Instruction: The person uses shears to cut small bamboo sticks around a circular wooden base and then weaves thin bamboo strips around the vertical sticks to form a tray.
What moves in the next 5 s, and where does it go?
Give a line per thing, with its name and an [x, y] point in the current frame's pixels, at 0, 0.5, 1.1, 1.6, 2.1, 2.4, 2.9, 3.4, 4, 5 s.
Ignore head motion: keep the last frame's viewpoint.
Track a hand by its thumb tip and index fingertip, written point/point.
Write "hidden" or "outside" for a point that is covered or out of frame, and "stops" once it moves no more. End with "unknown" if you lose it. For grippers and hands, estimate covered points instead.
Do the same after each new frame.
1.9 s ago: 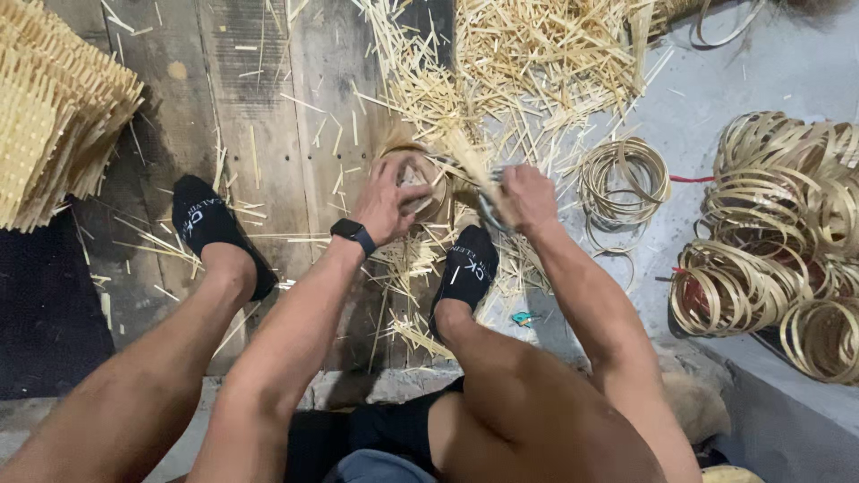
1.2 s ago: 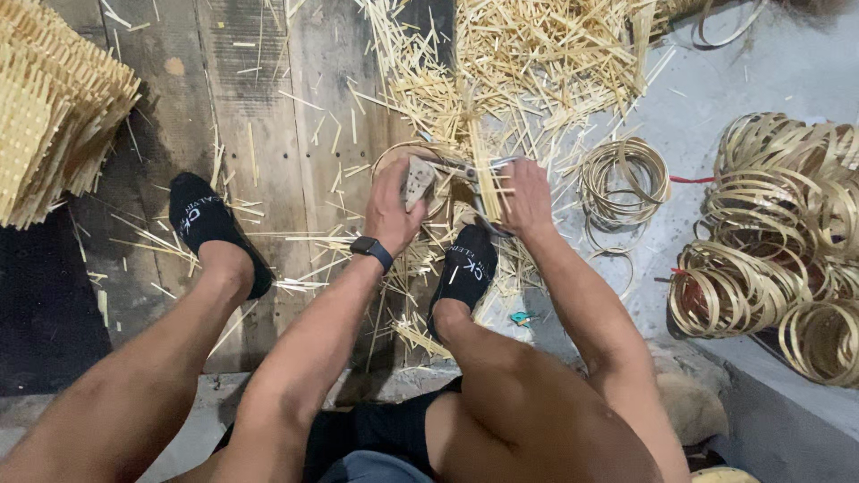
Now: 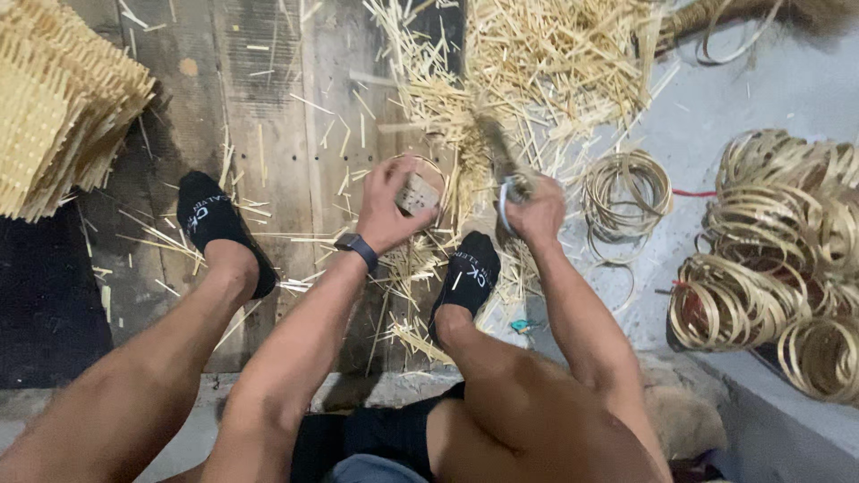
metal shears: [505, 164] [538, 172] stops
round wooden mold with block handle: [419, 192] [443, 208] [445, 196] [443, 200] [448, 207] [436, 213] [443, 214] [437, 178] [406, 205] [406, 193]
small round bamboo tray: [413, 188] [441, 194] [442, 209] [440, 206] [443, 197] [431, 215] [396, 227] hidden hidden hidden
woven bamboo mat: hidden hidden hidden hidden hidden hidden hidden hidden outside [178, 30]
left hand: [421, 205]/[407, 164] [427, 169]/[429, 159] [415, 197]/[419, 186] [427, 225]/[423, 217] [420, 216]/[408, 201] [417, 183]/[417, 173] [371, 209]/[373, 201] [409, 156]/[415, 172] [93, 116]/[13, 76] [177, 91]/[154, 87]
right hand: [499, 196]/[529, 186] [463, 191]/[466, 184] [472, 201]/[465, 208] [467, 216]/[459, 214] [479, 195]/[472, 217] [427, 221]/[445, 196] [466, 217]/[461, 191] [463, 197]/[458, 172] [439, 206]/[435, 213] [469, 182]/[455, 187]

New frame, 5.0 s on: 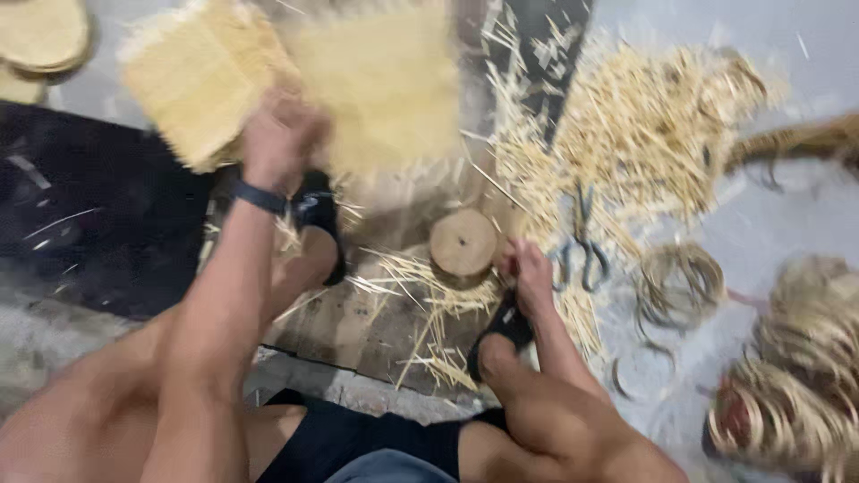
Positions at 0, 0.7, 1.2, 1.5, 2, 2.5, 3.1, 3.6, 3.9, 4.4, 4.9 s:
woven bamboo mat: [376, 87] [485, 238] [490, 234] [498, 242] stops
thin bamboo ring: hidden hidden hidden hidden [687, 307] [697, 315] [573, 239] [519, 274] [546, 310] [528, 283] [520, 231]
left hand: [317, 126]/[302, 119] [433, 238]/[424, 223] [435, 229]/[423, 216] [436, 220]/[404, 199] [421, 214]/[408, 200] [468, 214]/[459, 198] [537, 190]/[554, 205] [543, 179]/[528, 246] [532, 177]/[516, 242] [524, 176]/[516, 221] [492, 166]/[489, 188]
right hand: [522, 246]/[507, 248] [497, 250]/[503, 243] [499, 240]/[508, 242] [640, 289]/[684, 293] [643, 337]/[669, 329] [713, 335]/[708, 335] [618, 224]/[613, 196] [525, 251]/[531, 247] [529, 254]/[541, 245] [532, 226]/[540, 217] [595, 198]/[560, 215]

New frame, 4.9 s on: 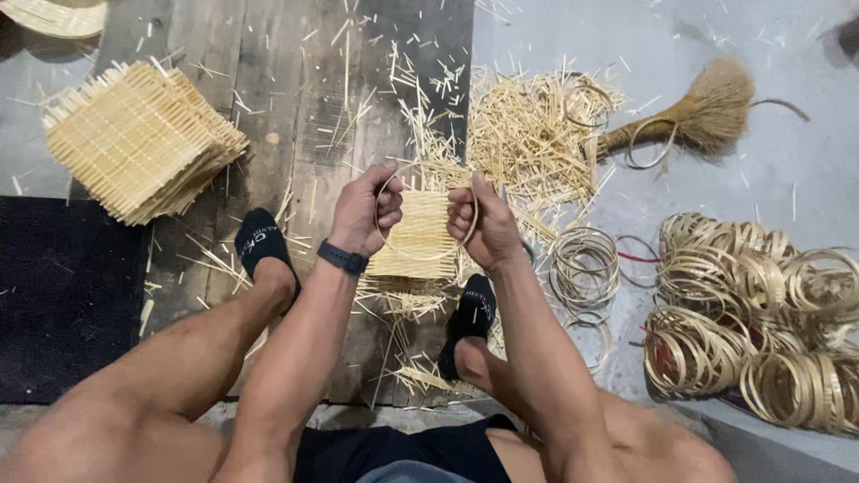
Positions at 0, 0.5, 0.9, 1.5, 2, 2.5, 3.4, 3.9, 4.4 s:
thin bamboo ring: [425, 217] [413, 214] [403, 232] [401, 232] [408, 247] stops
left hand: [390, 166]/[391, 184] [379, 165]/[380, 179] [371, 221]/[367, 216] [370, 224]/[364, 219] [375, 236]/[373, 234] [379, 239]/[373, 240] [412, 221]/[414, 212] [410, 211]/[411, 209] [408, 210]/[409, 210]
right hand: [478, 178]/[455, 198] [462, 180]/[451, 201] [434, 225]/[437, 222] [435, 225]/[438, 221] [442, 236]/[444, 233] [441, 243]/[444, 238] [407, 275]/[405, 288] [402, 276]/[401, 292] [406, 267]/[408, 284]

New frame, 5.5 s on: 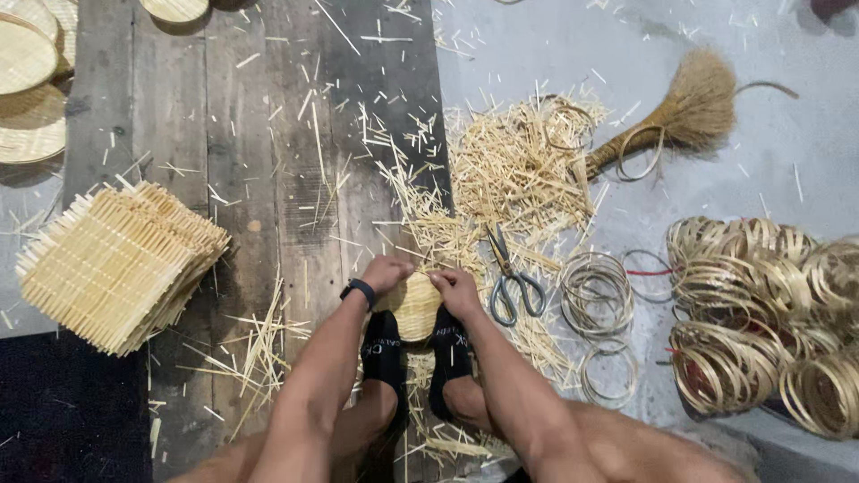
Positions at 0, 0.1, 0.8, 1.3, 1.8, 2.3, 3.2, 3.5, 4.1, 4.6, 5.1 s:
metal shears: [509, 276] [509, 276] [509, 276] [509, 276] [509, 276] [509, 276] [511, 279] [496, 286] [477, 268] [475, 268] [486, 274]
woven bamboo mat: [415, 303] [413, 304] [415, 310] [401, 292] [405, 261] [428, 282] [412, 258] [417, 262] [432, 274] stops
thin bamboo ring: [415, 307] [413, 309] [415, 315] [400, 297] hidden hidden hidden hidden hidden hidden hidden
left hand: [410, 269]/[405, 271] [409, 268]/[400, 271] [397, 273]/[383, 272] [373, 268]/[368, 266] [394, 247]/[389, 251] [415, 277]/[409, 263] [424, 286]/[421, 256] [433, 293]/[423, 255] [439, 294]/[432, 255] [440, 290]/[448, 263] [423, 292]/[427, 257]
right hand: [433, 278]/[431, 273] [433, 282]/[433, 276] [409, 267]/[412, 262] [390, 263]/[402, 257] [397, 280]/[403, 252] [519, 249]/[521, 252] [505, 307]/[511, 301] [497, 297]/[512, 289] [491, 282]/[508, 270] [494, 284]/[506, 268] [493, 283]/[513, 274]

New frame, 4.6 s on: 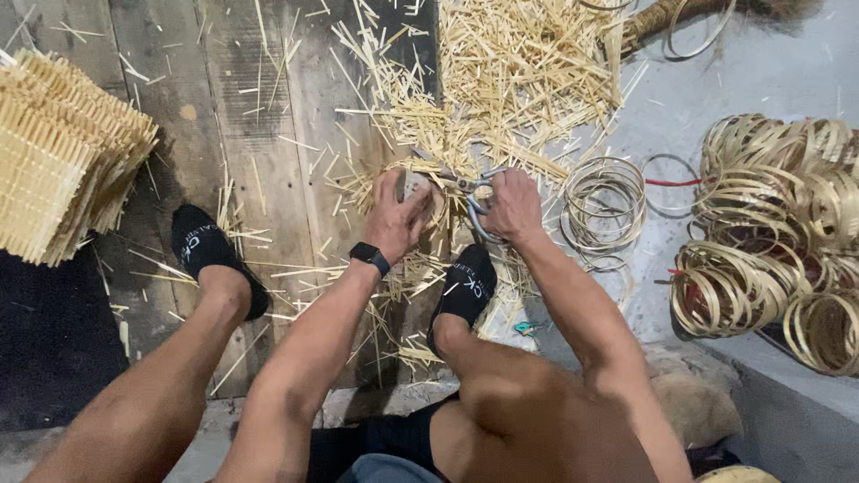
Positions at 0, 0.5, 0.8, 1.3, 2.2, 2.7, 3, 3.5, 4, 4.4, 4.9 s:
metal shears: [463, 186] [475, 195] [465, 186] [467, 189] [468, 189] [465, 187] [461, 191] [457, 191] [533, 177] [547, 185] [547, 185]
round wooden mold with block handle: [415, 192] [414, 192] [411, 192] [407, 197] [403, 198] [406, 207] [403, 212] [403, 214] [417, 214] [418, 223] [418, 228]
woven bamboo mat: [407, 196] [404, 191] [404, 192] [401, 195] [397, 193] [398, 203] [398, 208] [398, 211] [416, 210] stops
left hand: [416, 215]/[425, 185] [397, 217]/[401, 176] [391, 216]/[411, 180] [418, 227]/[425, 191] [410, 225]/[406, 183] [406, 228]/[420, 194] [412, 238]/[420, 206] [398, 228]/[413, 218] [416, 192]/[400, 163] [419, 190]/[412, 185] [427, 185]/[420, 181]
right hand: [484, 206]/[500, 188] [481, 206]/[507, 196] [476, 204]/[499, 186] [486, 206]/[503, 194] [485, 200]/[499, 184] [480, 205]/[503, 186] [484, 211]/[500, 192] [477, 205]/[490, 187] [501, 213]/[523, 194] [501, 168]/[512, 165] [448, 212]/[449, 208]

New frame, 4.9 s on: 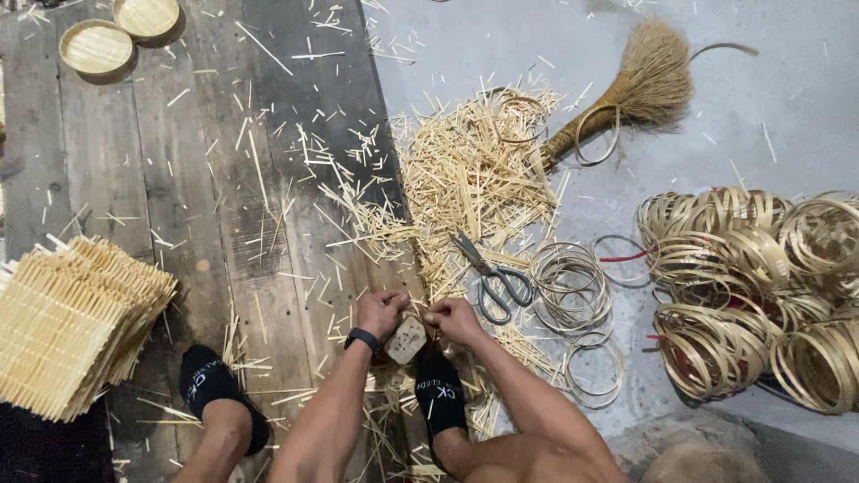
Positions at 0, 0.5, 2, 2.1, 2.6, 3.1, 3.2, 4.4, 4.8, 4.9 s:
round wooden mold with block handle: [405, 337] [406, 335] [398, 315] [402, 322] [398, 331] [401, 333] [410, 328] [376, 312] stops
woven bamboo mat: [401, 326] [403, 326] [394, 315] [395, 317] [392, 335] [375, 352] [375, 361] hidden hidden hidden
woven bamboo mat: [60, 333] [60, 333] [60, 333] [60, 333] [60, 333] [60, 333] [60, 333] [35, 327] [31, 312] [1, 290]
left hand: [406, 297]/[400, 295] [401, 295]/[400, 294] [378, 340]/[376, 337] [376, 337]/[374, 329] [373, 310]/[380, 318] [357, 321]/[358, 323] [354, 334]/[353, 334] [136, 335]/[76, 302] [23, 331]/[26, 320] [72, 310]/[77, 313]
right hand: [429, 318]/[430, 314] [426, 315]/[432, 316] [424, 329]/[428, 333] [426, 319]/[434, 309] [393, 357]/[413, 313] [402, 341]/[413, 316] [408, 336]/[418, 315] [404, 315]/[398, 305] [407, 315]/[404, 319] [412, 312]/[410, 309]

